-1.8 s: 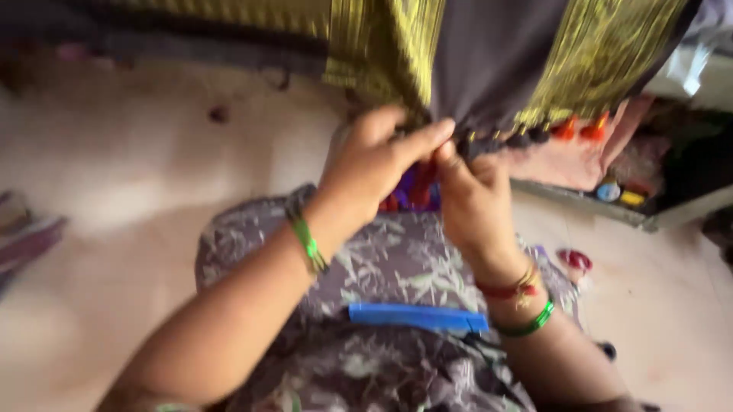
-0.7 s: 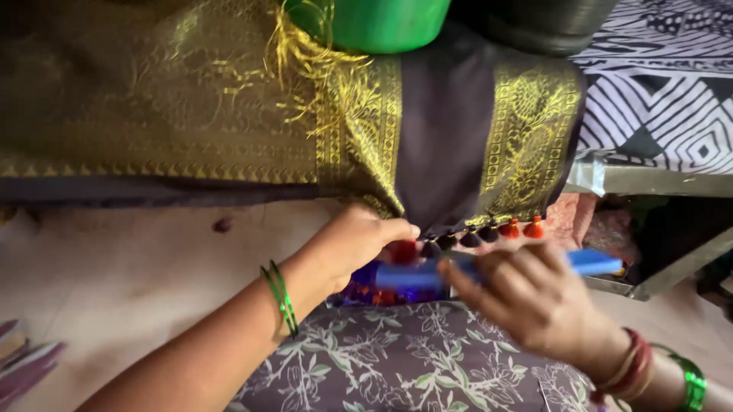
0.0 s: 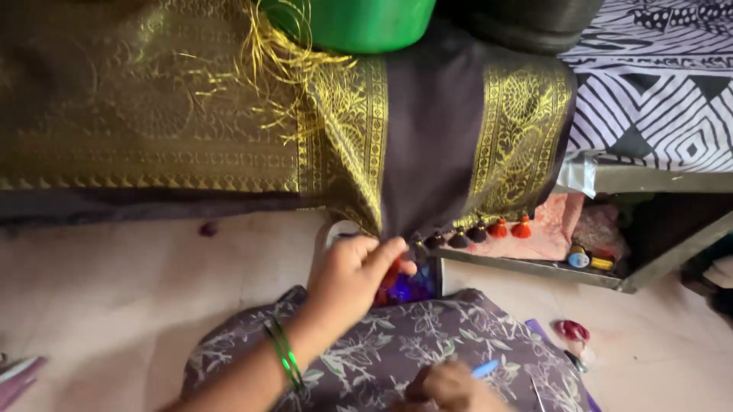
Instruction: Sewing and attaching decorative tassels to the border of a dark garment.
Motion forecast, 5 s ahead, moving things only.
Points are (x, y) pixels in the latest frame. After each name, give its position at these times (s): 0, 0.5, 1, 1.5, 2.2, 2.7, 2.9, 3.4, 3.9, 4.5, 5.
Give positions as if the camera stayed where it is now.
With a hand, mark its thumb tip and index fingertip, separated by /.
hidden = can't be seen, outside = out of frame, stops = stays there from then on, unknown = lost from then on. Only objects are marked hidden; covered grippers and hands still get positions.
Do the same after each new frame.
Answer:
blue plastic comb: (441, 386) (381, 380) stops
dark saree with gold border: (372, 132) (363, 127) (372, 127) (358, 127) (371, 128) (370, 126) (367, 130) (359, 127) (362, 132) (365, 133) (370, 132)
red thread tassel: (393, 272) (393, 258) (391, 254) (389, 251) (413, 257) (411, 261) (411, 262) (392, 251) (396, 256) (390, 259) (373, 282)
gold thread strand: hidden hidden hidden hidden (427, 274) (392, 201) (387, 224) (414, 232) (399, 270) (409, 290) (410, 237)
left hand: (400, 243)/(404, 261) (397, 275)/(399, 281) (404, 243)/(402, 247) (275, 215)/(297, 230) (405, 240)/(414, 248) (403, 244)/(404, 260) (399, 242)/(409, 254) (377, 234)/(388, 241) (383, 238)/(396, 242) (385, 240)/(392, 251) (399, 254)/(386, 266)
right hand: (424, 397)/(413, 381) (408, 226)/(384, 235) (413, 251)/(411, 249) (400, 241)/(389, 258) (450, 196)/(468, 206) (409, 250)/(397, 234) (422, 301)/(419, 285) (663, 230)/(644, 234) (397, 286)/(411, 262) (446, 291)/(444, 264) (432, 233)/(424, 221)

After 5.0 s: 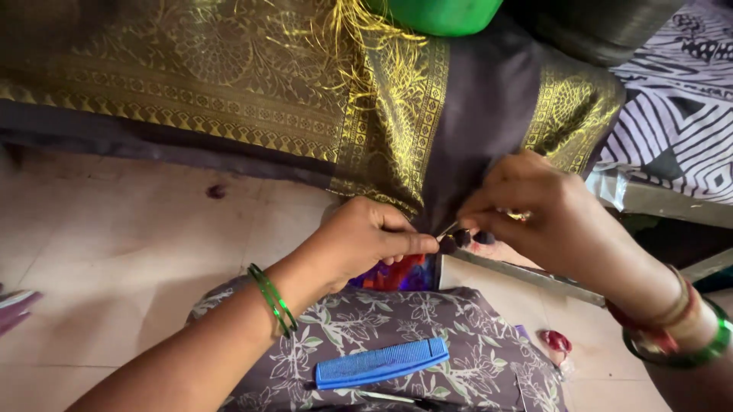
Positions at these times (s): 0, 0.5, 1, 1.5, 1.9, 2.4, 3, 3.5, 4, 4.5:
dark saree with gold border: (424, 120) (432, 106) (436, 117) (434, 113) (442, 95) (440, 105) (450, 107) (439, 114) (433, 117) (428, 117)
red thread tassel: (401, 269) (417, 232) (426, 243) (426, 235) (437, 231) (418, 262) (454, 229) (468, 234) (457, 254) (448, 241)
gold thread strand: (448, 230) (414, 221) (422, 214) (426, 242) (422, 221) (428, 235) (428, 227) (442, 232) (423, 226) (423, 227)
left hand: (433, 245)/(416, 256) (413, 232)/(419, 228) (425, 241)/(422, 240) (418, 237)/(416, 235) (420, 234)/(415, 226) (421, 245)/(427, 242) (428, 241)/(425, 231) (434, 241)/(437, 238) (422, 228)/(415, 229) (413, 228)/(405, 225)
right hand: (473, 229)/(468, 216) (405, 212)/(400, 206) (429, 222)/(430, 202) (444, 278)/(436, 269) (408, 203)/(383, 170) (436, 250)/(443, 226) (434, 217)/(422, 207) (454, 236)/(453, 236) (443, 232)/(435, 235) (438, 234)/(433, 233)

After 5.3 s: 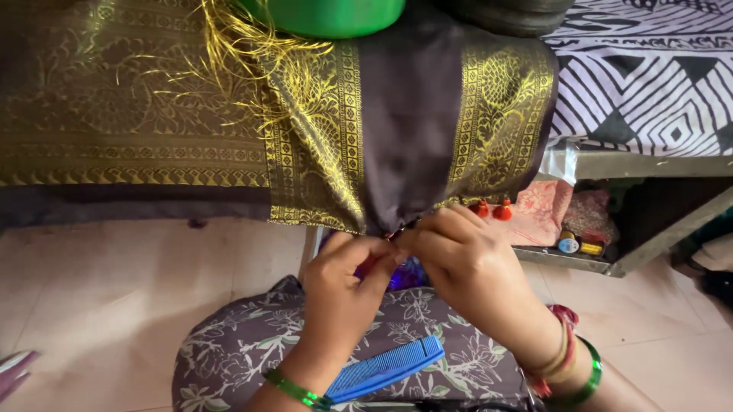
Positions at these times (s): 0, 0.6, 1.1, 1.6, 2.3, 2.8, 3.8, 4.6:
red thread tassel: (384, 247) (376, 254) (368, 261) stops
left hand: (398, 254)/(391, 247) (377, 248)/(374, 247) (379, 251)/(382, 256) (377, 251)/(377, 252) (384, 268)/(381, 270) (388, 274)/(385, 260) (367, 243)/(359, 240) (390, 256)/(395, 249)
right hand: (422, 250)/(407, 238) (397, 250)/(386, 234) (402, 248)/(401, 233) (389, 253)/(381, 238) (409, 223)/(407, 224) (402, 262)/(402, 255) (420, 258)/(402, 245) (421, 261)/(414, 250)

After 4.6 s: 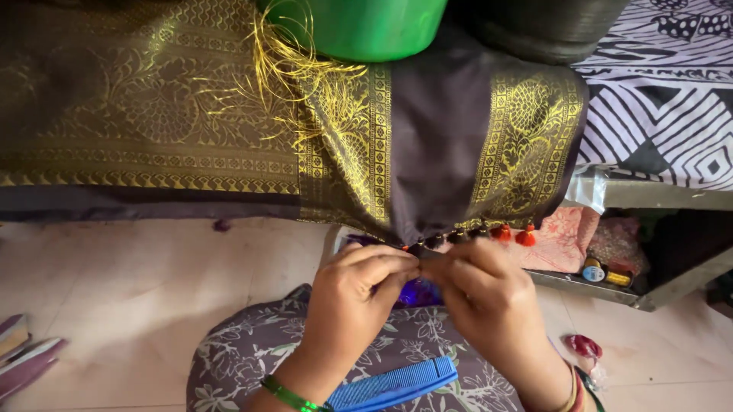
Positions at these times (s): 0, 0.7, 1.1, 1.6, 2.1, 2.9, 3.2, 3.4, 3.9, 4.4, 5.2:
black-handled scissors: outside outside outside outside outside (474, 407) (481, 405) (491, 346) (482, 308) (529, 300) (457, 256)
red thread tassel: (405, 248) (405, 248) (405, 248) (405, 248) (388, 254) (389, 239) (390, 241) (389, 243) (394, 246) (387, 263) (384, 248)
gold thread strand: hidden hidden (403, 262) (411, 266) (390, 263) (385, 240) (383, 241) (382, 239) (383, 245) hidden hidden
left hand: (406, 269)/(411, 262) (391, 275)/(384, 274) (400, 277)/(397, 278) (380, 245)/(375, 255) (390, 280)/(392, 278) (378, 243)/(372, 247) (372, 246)/(368, 254) (373, 244)/(374, 234) (373, 254)/(369, 256) (395, 231)/(401, 235) (387, 250)/(402, 249)
right hand: (436, 276)/(430, 264) (415, 280)/(399, 257) (421, 294)/(412, 271) (442, 265)/(449, 266) (402, 324)/(393, 319) unknown

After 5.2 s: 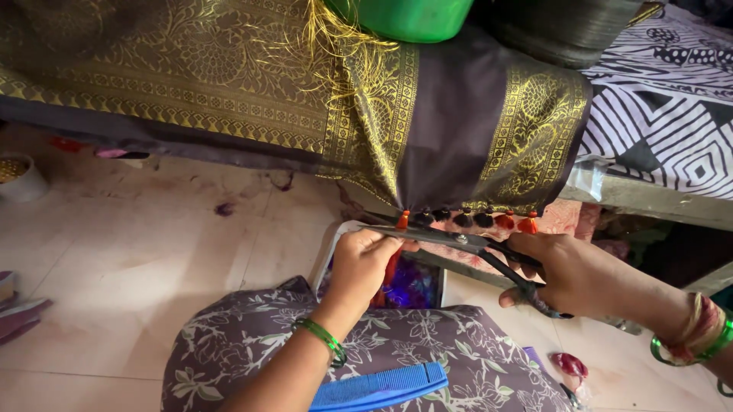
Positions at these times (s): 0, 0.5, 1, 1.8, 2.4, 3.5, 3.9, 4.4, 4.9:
black-handled scissors: (470, 243) (489, 283) hidden hidden hidden hidden hidden hidden hidden
dark saree with gold border: (397, 114) (397, 114) (397, 114) (397, 114) (416, 113) (407, 125) (403, 118) (398, 126) (395, 114)
red thread bundle: hidden (369, 275) (397, 288) (411, 286) (464, 296) (416, 296) (405, 274) (389, 268) (358, 283)
left hand: (398, 237)/(412, 238) (373, 254)/(381, 254) (402, 270)/(416, 278) (422, 238)/(415, 231) (415, 209)/(421, 225) (391, 214)/(394, 219) (388, 228)/(392, 237) (385, 230)/(390, 237) (385, 219)/(385, 253)
right hand: (494, 304)/(512, 259) (525, 341)/(532, 313) (464, 377)/(454, 340) (460, 313)/(459, 306) (474, 294)/(474, 291) (414, 264)/(410, 265) (414, 253)/(406, 251) (416, 252)/(409, 248) (394, 249)/(386, 244)

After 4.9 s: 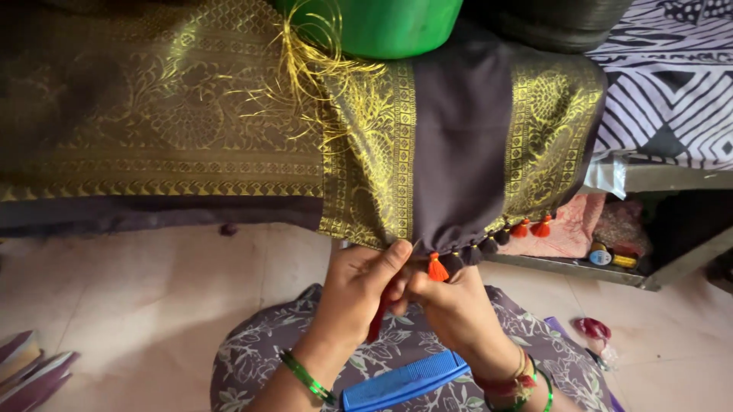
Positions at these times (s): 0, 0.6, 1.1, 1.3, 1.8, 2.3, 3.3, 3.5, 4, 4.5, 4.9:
blue plastic comb: (408, 382) (408, 382) (408, 382) (408, 382) (408, 382) (408, 382) (408, 382) (408, 382) (408, 382) (416, 333) (472, 277)
dark saree with gold border: (401, 137) (407, 138) (402, 138) (401, 149) (399, 141) (392, 135) (400, 131) (397, 128) (388, 160) (396, 128) (390, 124)
red thread bundle: (380, 315) (399, 294) (414, 277) (422, 285) (419, 283) (410, 252) (408, 258) (404, 258) (394, 262) (396, 249) (392, 244)
sewing needle: hidden (429, 237) (437, 244) (441, 247) (442, 238) (444, 227) hidden hidden (395, 299) hidden hidden
left hand: (402, 246)/(406, 281) (412, 241)/(424, 258) (409, 240)/(427, 260) (417, 247)/(437, 272) (412, 241)/(433, 262) (405, 229)/(427, 243) (403, 256)/(420, 262) (397, 263)/(409, 262) (399, 230)/(399, 239) (400, 216)/(405, 232) (398, 218)/(402, 227)
right hand: (414, 273)/(404, 267) (452, 250)/(461, 237) (432, 251)/(441, 252) (461, 229)/(472, 230) (466, 224)/(467, 224) (471, 207)/(478, 207) (454, 270)/(425, 268) (417, 221)/(401, 237) (419, 288)/(413, 279) (429, 335)/(411, 326) (457, 288)/(442, 277)

